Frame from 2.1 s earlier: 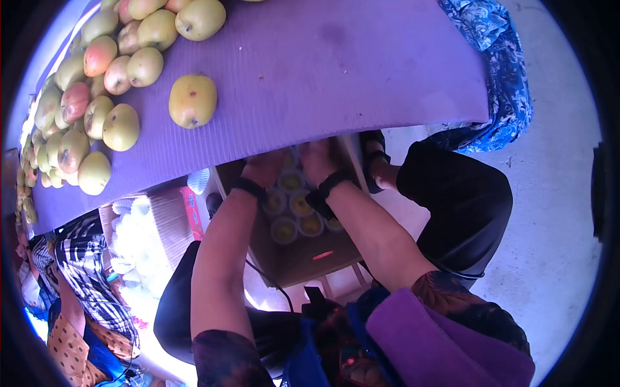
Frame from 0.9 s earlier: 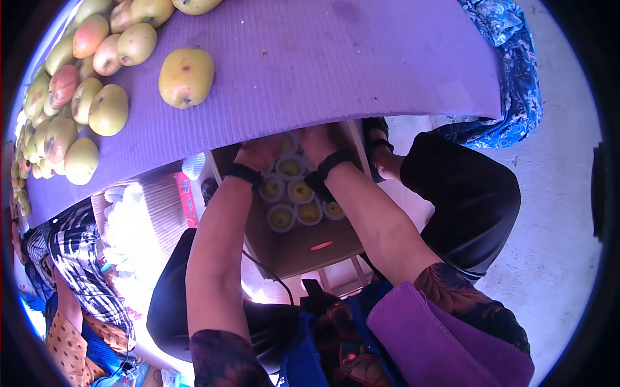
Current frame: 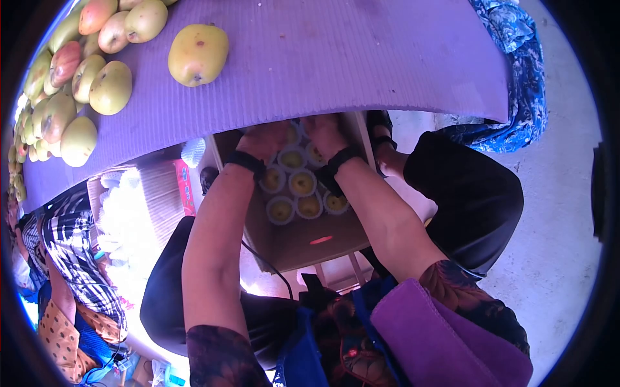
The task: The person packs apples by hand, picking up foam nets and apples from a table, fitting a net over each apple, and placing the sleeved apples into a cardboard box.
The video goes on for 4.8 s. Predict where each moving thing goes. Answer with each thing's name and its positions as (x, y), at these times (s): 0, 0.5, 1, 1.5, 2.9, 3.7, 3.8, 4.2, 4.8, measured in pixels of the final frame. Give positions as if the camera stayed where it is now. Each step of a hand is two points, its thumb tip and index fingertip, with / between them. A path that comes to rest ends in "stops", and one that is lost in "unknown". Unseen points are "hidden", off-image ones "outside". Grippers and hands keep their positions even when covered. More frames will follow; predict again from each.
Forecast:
left hand: (279, 133)/(290, 106) (288, 154)/(291, 129) (322, 251)/(306, 222) (308, 318)/(301, 265) (23, 127)/(45, 82) unknown
right hand: (306, 111)/(305, 103) (310, 121)/(305, 121) (293, 186)/(285, 180) (293, 223)/(292, 210) (287, 292)/(277, 271) (347, 274)/(329, 242) (344, 295)/(324, 264) (338, 305)/(319, 283) (345, 263)/(330, 241)

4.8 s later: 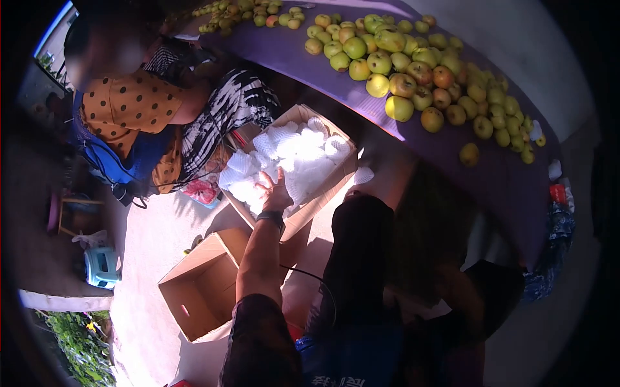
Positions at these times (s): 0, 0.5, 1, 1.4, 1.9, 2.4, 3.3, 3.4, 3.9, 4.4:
bunch of white foam nets: hidden hidden hidden (275, 175) (264, 173) (266, 170) (343, 110) (403, 90) (555, 174) (556, 182)
left hand: (290, 206)/(279, 168) (282, 198)/(279, 183) (281, 189)/(274, 177) (276, 186)/(273, 182) (266, 185)/(267, 179) (268, 179)/(269, 170) (335, 120)/(345, 108) (396, 113)/(419, 94) (556, 179)/(569, 174) (560, 189)/(566, 168)
right hand: (437, 286)/(437, 271) (432, 281)/(432, 268) (429, 275)/(427, 260) (426, 282)/(423, 269) (433, 290)/(432, 272) (451, 294)/(453, 273) (469, 277)/(472, 255) (465, 276)/(470, 255) (467, 272)/(470, 260) (470, 266)/(472, 257)

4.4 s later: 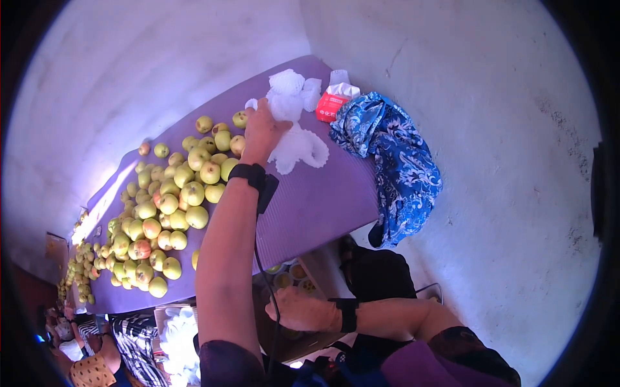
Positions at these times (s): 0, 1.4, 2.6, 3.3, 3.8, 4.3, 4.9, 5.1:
bunch of white foam nets: (291, 116) (295, 144) stops
large bunch of white foam nets: hidden hidden hidden (159, 324) (159, 324) (158, 323) (142, 350) (136, 351)
left hand: (287, 125)/(268, 103) (156, 375)/(140, 371) (180, 339)/(166, 340) (183, 330)/(164, 339) (185, 315)/(167, 319) (179, 327)/(169, 327) (164, 354)/(157, 356) (155, 356)/(147, 359)
right hand: (280, 315)/(276, 306) (278, 321)/(269, 314) (280, 321)/(272, 313) (273, 326)/(264, 317) (271, 323)/(263, 315) (277, 323)/(269, 314) (276, 321)/(271, 317) (280, 320)/(275, 314)

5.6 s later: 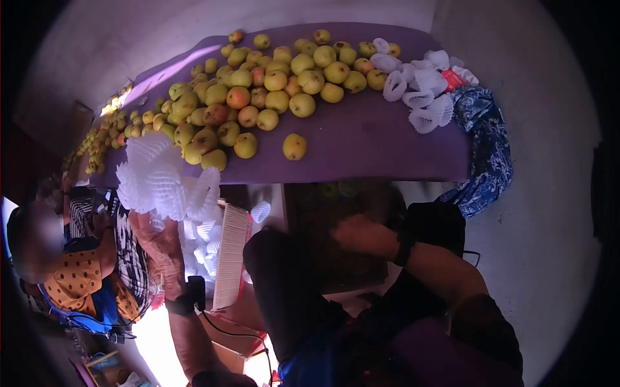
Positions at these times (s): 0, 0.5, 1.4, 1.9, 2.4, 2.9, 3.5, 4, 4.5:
large bunch of white foam nets: (160, 176) (339, 43) (422, 68) (428, 77) (415, 70) (401, 63) stops
white foam net: hidden hidden hidden (313, 258) (313, 258) (313, 258) (313, 258) (311, 258) (311, 231)
left hand: (173, 214)/(152, 198) (333, 83)/(321, 55) (419, 89)/(418, 65) (418, 77)/(425, 50) (416, 94)/(416, 77) (242, 145)/(249, 132) (245, 149)/(249, 140) (234, 154)/(237, 147) (245, 154)/(245, 148)
right hand: (344, 241)/(342, 237) (355, 232)/(355, 228) (375, 231)/(375, 226) (370, 232)/(369, 229) (367, 228)/(364, 217) (369, 230)/(365, 222) (316, 256)/(313, 253) (317, 253)/(311, 248) (306, 233)/(312, 226)

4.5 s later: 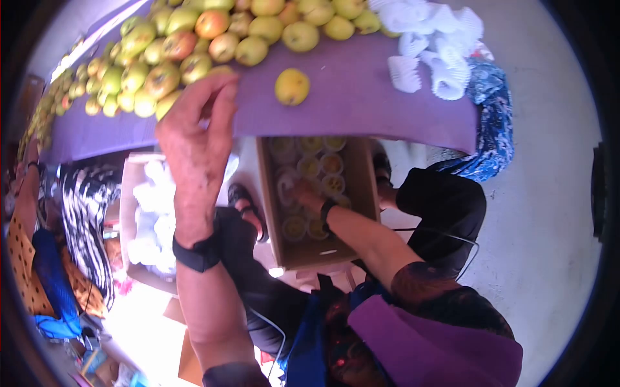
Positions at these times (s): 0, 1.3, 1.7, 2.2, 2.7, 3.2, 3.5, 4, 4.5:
white foam net: (288, 190) (420, 52) (405, 54) (407, 53) (344, 71) (353, 95) (354, 122) (348, 116) (337, 127)
white foam net: (287, 182) (408, 66) (406, 55) stops
left hand: (230, 89)/(228, 80) (243, 81)/(243, 75) (269, 77)/(266, 74) (284, 72)/(277, 67) (337, 86)/(318, 50) (323, 107)/(316, 88) (338, 101)/(326, 88) (334, 101)/(323, 86) (322, 103)/(317, 86)
right hand: (283, 192)/(289, 183) (410, 68)/(409, 56) (410, 78)/(408, 53) (401, 75)/(403, 46) (348, 81)/(346, 52) (367, 83)/(368, 62) (357, 108)/(350, 89) (353, 94)/(349, 83) (337, 100)/(336, 83)

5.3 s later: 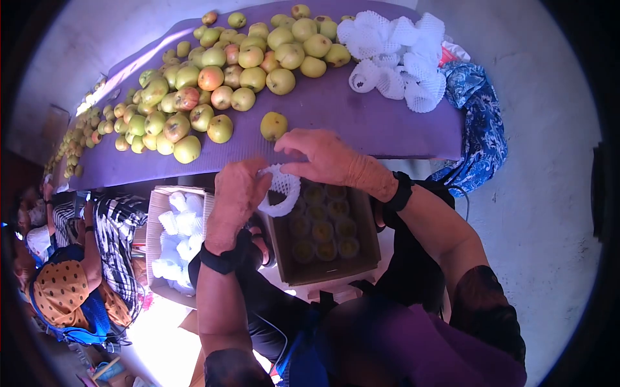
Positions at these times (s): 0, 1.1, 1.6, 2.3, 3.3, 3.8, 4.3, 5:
yellow apple: (274, 126) (274, 126) (268, 127) (271, 130) (275, 123) (271, 132) (237, 156) (268, 147)
white foam net: (278, 190) (274, 191) (280, 189) (250, 173) (240, 157) (236, 154) (256, 166) (268, 152)
left hand: (267, 178)/(264, 166) (266, 179)/(259, 175) (270, 177)/(263, 173) (231, 166)/(231, 165) (228, 154)/(217, 148) (222, 148)/(211, 145) (237, 150)/(225, 143) (252, 143)/(250, 140)
right hand: (291, 166)/(282, 150) (287, 135)/(276, 101) (278, 142)/(264, 113) (280, 145)/(272, 118) (278, 135)/(277, 113) (274, 145)/(270, 120) (242, 170)/(237, 131) (273, 162)/(266, 131)

